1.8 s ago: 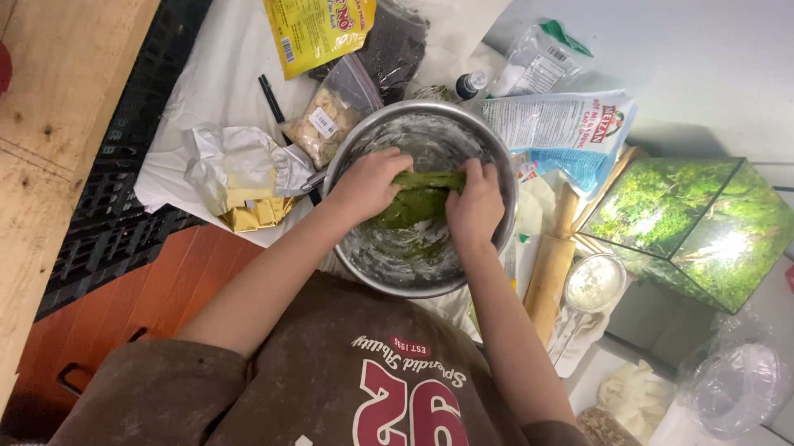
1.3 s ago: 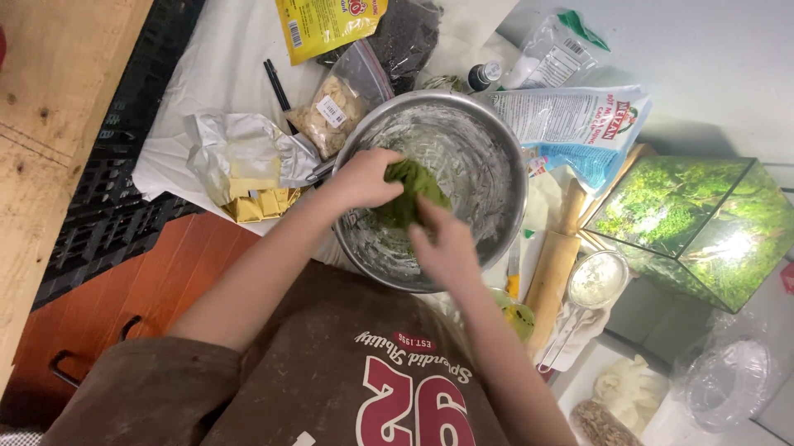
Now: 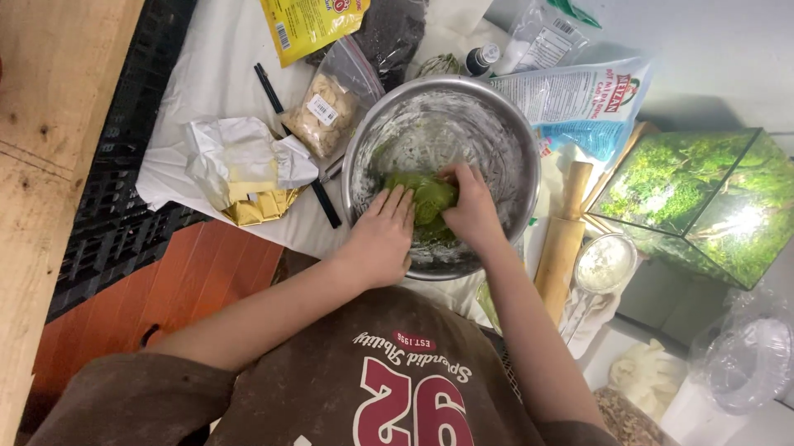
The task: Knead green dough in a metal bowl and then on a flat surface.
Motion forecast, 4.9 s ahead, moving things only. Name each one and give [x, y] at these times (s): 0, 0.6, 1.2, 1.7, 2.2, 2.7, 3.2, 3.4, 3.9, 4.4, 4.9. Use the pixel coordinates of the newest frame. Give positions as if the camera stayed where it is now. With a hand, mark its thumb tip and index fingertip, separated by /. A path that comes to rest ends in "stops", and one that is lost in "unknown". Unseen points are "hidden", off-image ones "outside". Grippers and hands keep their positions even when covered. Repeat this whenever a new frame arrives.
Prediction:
green dough: [424, 203] [421, 188] [447, 207] [441, 210] [426, 199] [436, 210] [432, 205] [445, 190] [454, 207] [447, 237] [472, 208]
metal mixing bowl: [440, 177] [441, 177] [456, 186] [446, 184] stops
left hand: [403, 252]/[408, 202] [407, 245]/[403, 205] [418, 210]/[443, 163] [428, 206]/[421, 181] [431, 217]/[417, 161] [431, 248]/[445, 148] [417, 175]/[420, 167] [438, 197]/[442, 164] [448, 213]/[458, 185] [438, 238]/[447, 206] [448, 212]/[476, 175]
right hand: [449, 206]/[448, 170] [436, 193]/[449, 170] [453, 218]/[476, 165] [439, 223]/[461, 211] [473, 206]/[443, 202] [429, 213]/[446, 168] [453, 192]/[455, 178] [463, 186]/[466, 177] [485, 185]/[487, 169] [528, 188]/[531, 156] [476, 203]/[486, 174]

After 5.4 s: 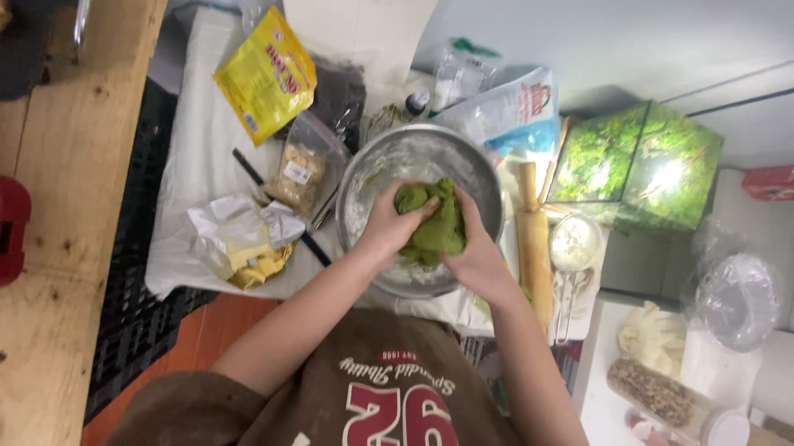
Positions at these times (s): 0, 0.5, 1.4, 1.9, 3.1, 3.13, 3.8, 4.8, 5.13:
green dough: [431, 221] [443, 208] [431, 197] [461, 202] [416, 217] [417, 220] [425, 207] [421, 224] [427, 212]
left hand: [434, 200]/[428, 188] [450, 212]/[427, 177] [463, 214]/[422, 166] [452, 193]/[443, 159] [417, 220]/[406, 181] [418, 220]/[406, 184] [421, 231]/[407, 190] [403, 225]/[394, 197] [418, 237]/[422, 188]
right hand: [435, 250]/[456, 188] [447, 207]/[457, 180] [432, 224]/[451, 192] [507, 218]/[474, 191] [427, 271]/[420, 210] [444, 267]/[444, 207] [431, 160]/[417, 164] [514, 206]/[490, 184] [437, 214]/[436, 190]

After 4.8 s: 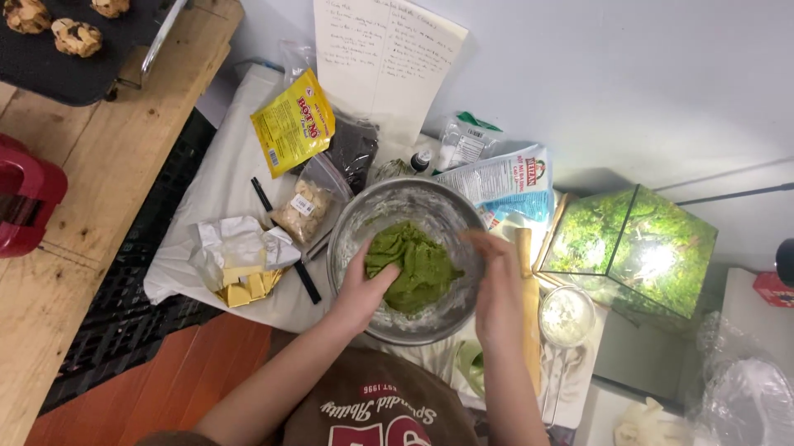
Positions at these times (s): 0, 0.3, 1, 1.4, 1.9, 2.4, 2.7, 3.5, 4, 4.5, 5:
green dough: [413, 266] [419, 254] [418, 253] [423, 247] [455, 236] [443, 250] [431, 250] [464, 258] [432, 256] [434, 245] [475, 212]
left hand: [396, 263]/[392, 237] [406, 275]/[415, 228] [434, 274]/[412, 221] [410, 269]/[408, 217] [352, 220]/[337, 173] [441, 279]/[421, 224] [425, 266]/[410, 224] [386, 272]/[424, 259] [421, 256]/[425, 240] [446, 278]/[423, 229] [409, 310]/[407, 283]
right hand: [496, 254]/[478, 233] [429, 259]/[432, 237] [503, 252]/[478, 232] [427, 223]/[428, 220] [495, 205]/[484, 197] [467, 267]/[477, 221] [439, 236]/[446, 214] [516, 227]/[537, 210] [451, 314]/[434, 278] [425, 258]/[441, 224] [494, 198]/[493, 198]

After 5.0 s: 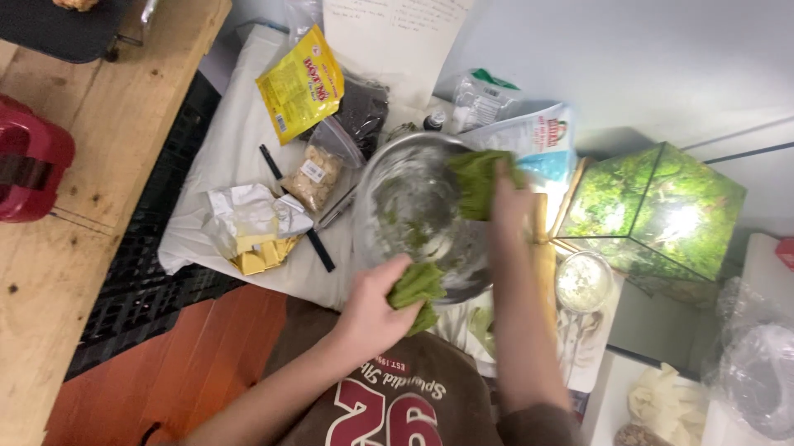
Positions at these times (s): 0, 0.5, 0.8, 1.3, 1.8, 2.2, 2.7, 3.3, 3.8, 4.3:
green dough: [478, 186] [454, 230] [439, 224] [450, 236] [499, 243] [427, 231] [399, 219] [407, 221] [418, 240] [410, 243]
metal mixing bowl: [433, 219] [433, 219] [433, 219] [433, 219] [433, 219] [433, 219] [410, 201] [400, 189] [420, 204] [411, 232]
left hand: [412, 284]/[410, 258] [399, 206]/[397, 195] [434, 227]/[437, 213] [431, 238]/[434, 199] [387, 229]/[398, 203] [368, 198]/[385, 188] [405, 216]/[404, 190] [392, 202]/[393, 182] [429, 203]/[422, 196] [430, 210]/[411, 222]
right hand: [496, 172]/[494, 172] [478, 229]/[480, 215] [448, 221]/[462, 204] [470, 237]/[460, 220] [526, 241]/[538, 222] [428, 261]/[461, 173] [400, 226]/[411, 203] [413, 244]/[414, 215] [439, 210]/[442, 204] [442, 211]/[447, 224]

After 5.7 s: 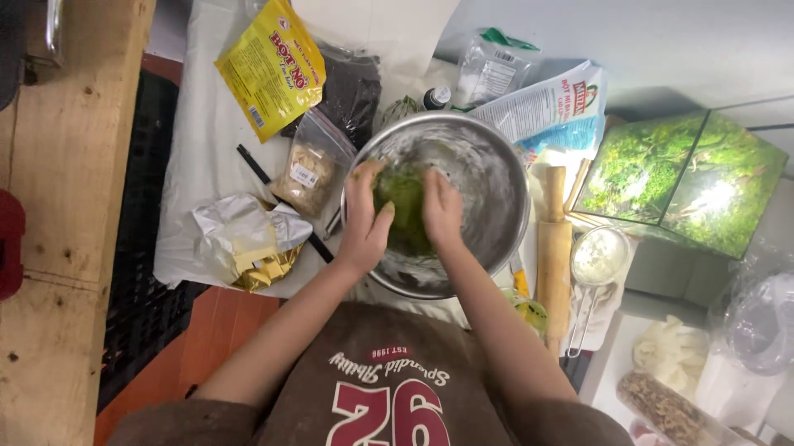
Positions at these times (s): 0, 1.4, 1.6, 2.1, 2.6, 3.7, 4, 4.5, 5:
green dough: [403, 208] [448, 203] [449, 226] [443, 223] [418, 216] [433, 207] [451, 212] [454, 206] [429, 202]
left hand: [389, 210]/[382, 166] [437, 201]/[440, 185] [457, 225]/[446, 208] [428, 252]/[421, 239] [417, 208]/[411, 190] [431, 194]/[417, 169] [438, 227]/[433, 192] [405, 234]/[392, 212] [428, 203]/[425, 181]
right hand: [423, 176]/[419, 182] [501, 206]/[470, 178] [495, 192]/[500, 183] [485, 140]/[482, 146] [470, 268]/[422, 236] [490, 256]/[517, 217] [480, 197]/[474, 181] [522, 171]/[519, 166] [468, 246]/[516, 196]

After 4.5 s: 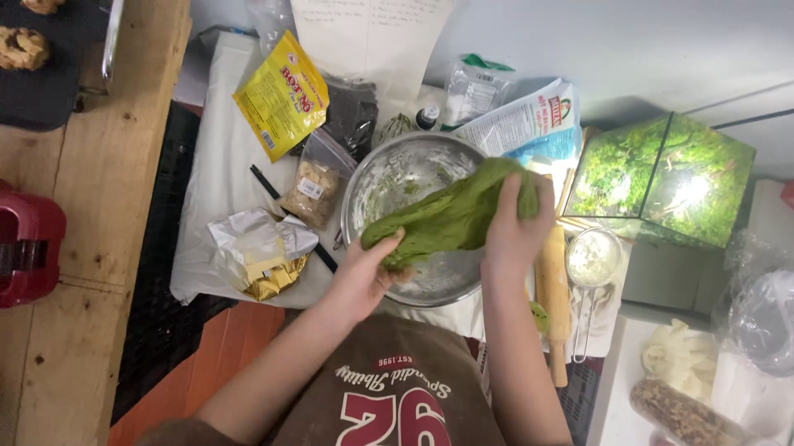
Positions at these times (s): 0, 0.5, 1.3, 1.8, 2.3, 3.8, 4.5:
green dough: [450, 217] [427, 214] [524, 162] [449, 223] [459, 223] [418, 215] [450, 229]
metal mixing bowl: [423, 218] [423, 218] [423, 218] [423, 218] [423, 218] [423, 218] [439, 242]
left hand: [402, 243]/[392, 225] [423, 213]/[420, 193] [376, 245]/[374, 229] [444, 214]/[431, 192] [425, 230]/[410, 186] [426, 281]/[445, 197] [460, 277]/[460, 211]
right hand: [510, 179]/[508, 175] [459, 250]/[503, 201] [554, 134]/[549, 135] [468, 217]/[484, 195] [478, 200]/[485, 196] [523, 272]/[547, 230] [521, 297]/[532, 264]

